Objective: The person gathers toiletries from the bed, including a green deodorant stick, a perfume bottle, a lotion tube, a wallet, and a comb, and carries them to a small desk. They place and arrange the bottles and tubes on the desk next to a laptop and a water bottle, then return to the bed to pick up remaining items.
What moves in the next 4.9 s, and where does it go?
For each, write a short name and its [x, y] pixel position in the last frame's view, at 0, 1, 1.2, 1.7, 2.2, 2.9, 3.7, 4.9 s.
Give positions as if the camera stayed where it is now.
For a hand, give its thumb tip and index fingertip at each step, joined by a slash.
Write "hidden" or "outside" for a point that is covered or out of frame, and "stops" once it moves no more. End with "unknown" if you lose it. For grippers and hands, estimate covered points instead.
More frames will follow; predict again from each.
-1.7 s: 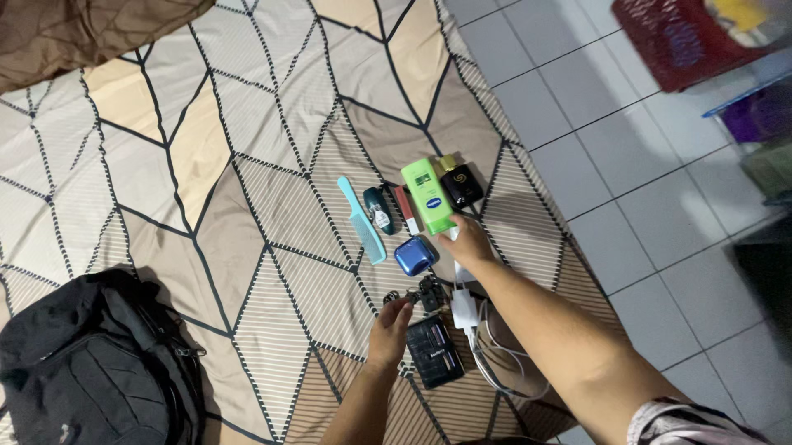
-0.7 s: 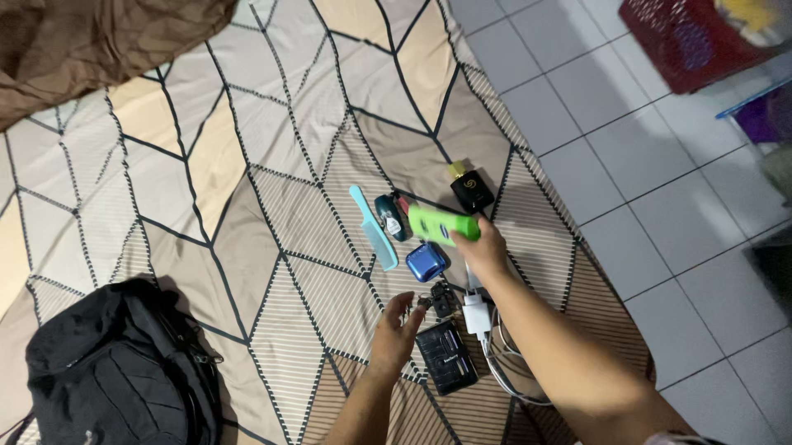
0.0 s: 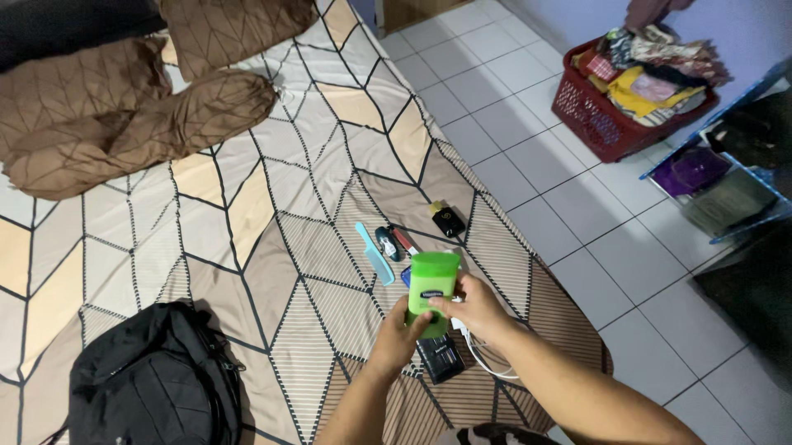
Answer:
green Vaseline lotion bottle: [432, 294] [553, 418] outside outside outside outside hidden hidden
left hand: [430, 313]/[425, 299] outside/[522, 419] outside outside outside outside unknown
right hand: [431, 302]/[433, 286] outside/[557, 428] outside outside outside outside unknown

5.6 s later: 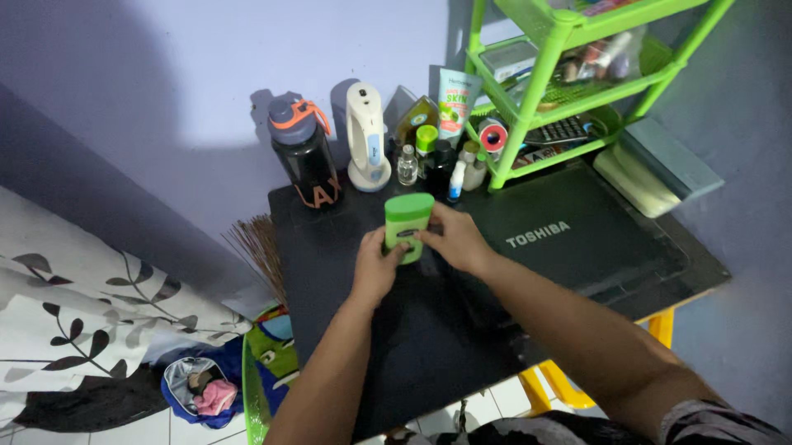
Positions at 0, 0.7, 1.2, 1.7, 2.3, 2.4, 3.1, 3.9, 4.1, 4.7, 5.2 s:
green Vaseline lotion bottle: [406, 229] [402, 169] [401, 165] [400, 168] [400, 168] [400, 168] [400, 168] hidden hidden hidden hidden
left hand: [405, 246]/[395, 225] [398, 185]/[387, 172] [397, 186]/[386, 172] [398, 228]/[382, 219] [372, 298]/[376, 287] [367, 304]/[374, 293] [317, 368]/[324, 351] outside outside outside outside
right hand: [418, 235]/[418, 209] [410, 171]/[415, 154] [420, 179]/[424, 147] [420, 216]/[424, 191] [416, 299]/[417, 268] [413, 307]/[414, 276] [370, 361]/[359, 335] outside outside outside outside

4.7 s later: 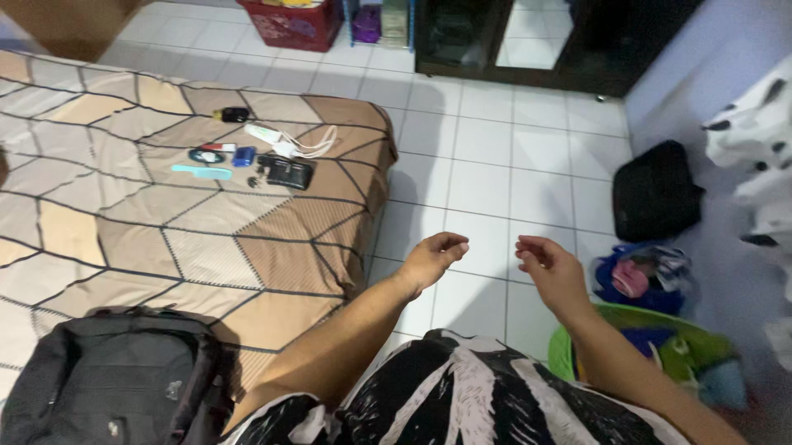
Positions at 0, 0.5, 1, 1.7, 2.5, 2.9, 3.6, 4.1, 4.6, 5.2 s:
black perfume bottle with gold cap: [233, 115] [233, 115] [233, 115] [233, 115] [233, 115] [233, 115] [235, 119] [232, 106] [229, 85] [251, 76]
left hand: [465, 248]/[465, 243] [382, 213]/[383, 211] [377, 157]/[376, 157] [317, 143]/[320, 145] [254, 140]/[268, 147] [258, 163]/[270, 169] [253, 169]/[264, 176] [250, 157]/[256, 161] [240, 123]/[242, 131] [256, 97]/[255, 100]
right hand: [525, 255]/[520, 241] [422, 196]/[415, 189] [407, 136]/[398, 132] [346, 113]/[338, 114] [290, 106]/[285, 106] [265, 115]/[264, 115] [247, 134]/[248, 122] [239, 118]/[239, 116] [235, 100]/[235, 97] [256, 90]/[255, 83]

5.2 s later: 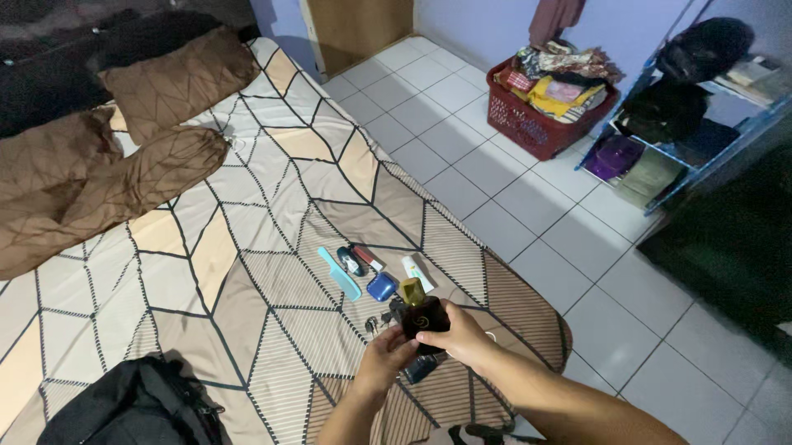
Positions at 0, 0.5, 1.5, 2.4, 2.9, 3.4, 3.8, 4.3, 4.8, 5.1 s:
black perfume bottle with gold cap: [424, 321] [485, 351] outside outside outside hidden hidden hidden hidden hidden
left hand: [415, 341]/[415, 325] [467, 364]/[465, 346] outside/[642, 443] outside outside unknown
right hand: [420, 337]/[428, 309] [482, 362]/[482, 336] outside outside outside unknown

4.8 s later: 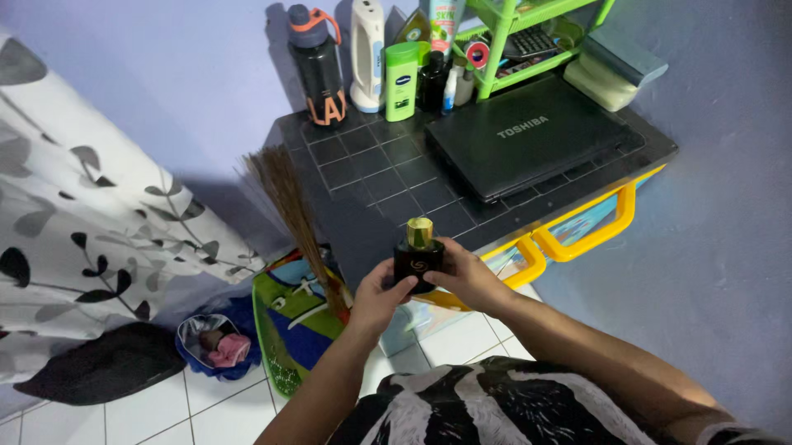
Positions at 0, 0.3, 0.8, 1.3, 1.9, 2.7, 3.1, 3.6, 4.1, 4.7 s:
black perfume bottle with gold cap: [418, 262] [428, 214] [430, 117] [425, 98] [421, 104] [422, 101] [425, 97] stops
left hand: [413, 278]/[407, 261] [427, 228]/[418, 212] [431, 134]/[410, 126] [424, 113]/[411, 104] [425, 119]/[411, 109] [425, 119]/[410, 111] [422, 121]/[408, 116] [422, 132]/[407, 127] [420, 143]/[409, 140] [437, 157]/[424, 155]
right hand: [427, 277]/[424, 245] [441, 223]/[435, 193] [454, 92]/[445, 53] [437, 85]/[431, 51] [437, 91]/[428, 64] [439, 90]/[430, 61] [444, 87]/[436, 56] [448, 97]/[440, 70] [463, 141]/[451, 119] [481, 160]/[468, 139]

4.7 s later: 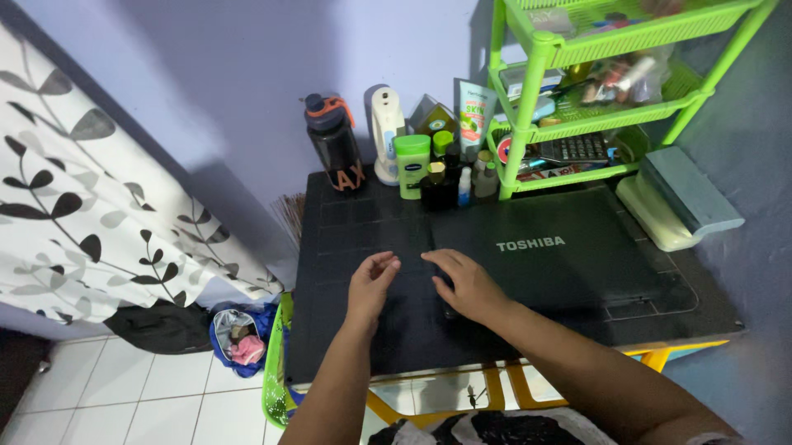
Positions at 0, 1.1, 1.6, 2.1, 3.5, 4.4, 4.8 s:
left hand: [398, 261]/[394, 253] [234, 400]/[247, 385] outside outside outside outside outside
right hand: [436, 280]/[426, 255] [280, 417]/[265, 389] outside/[210, 431] outside outside outside outside

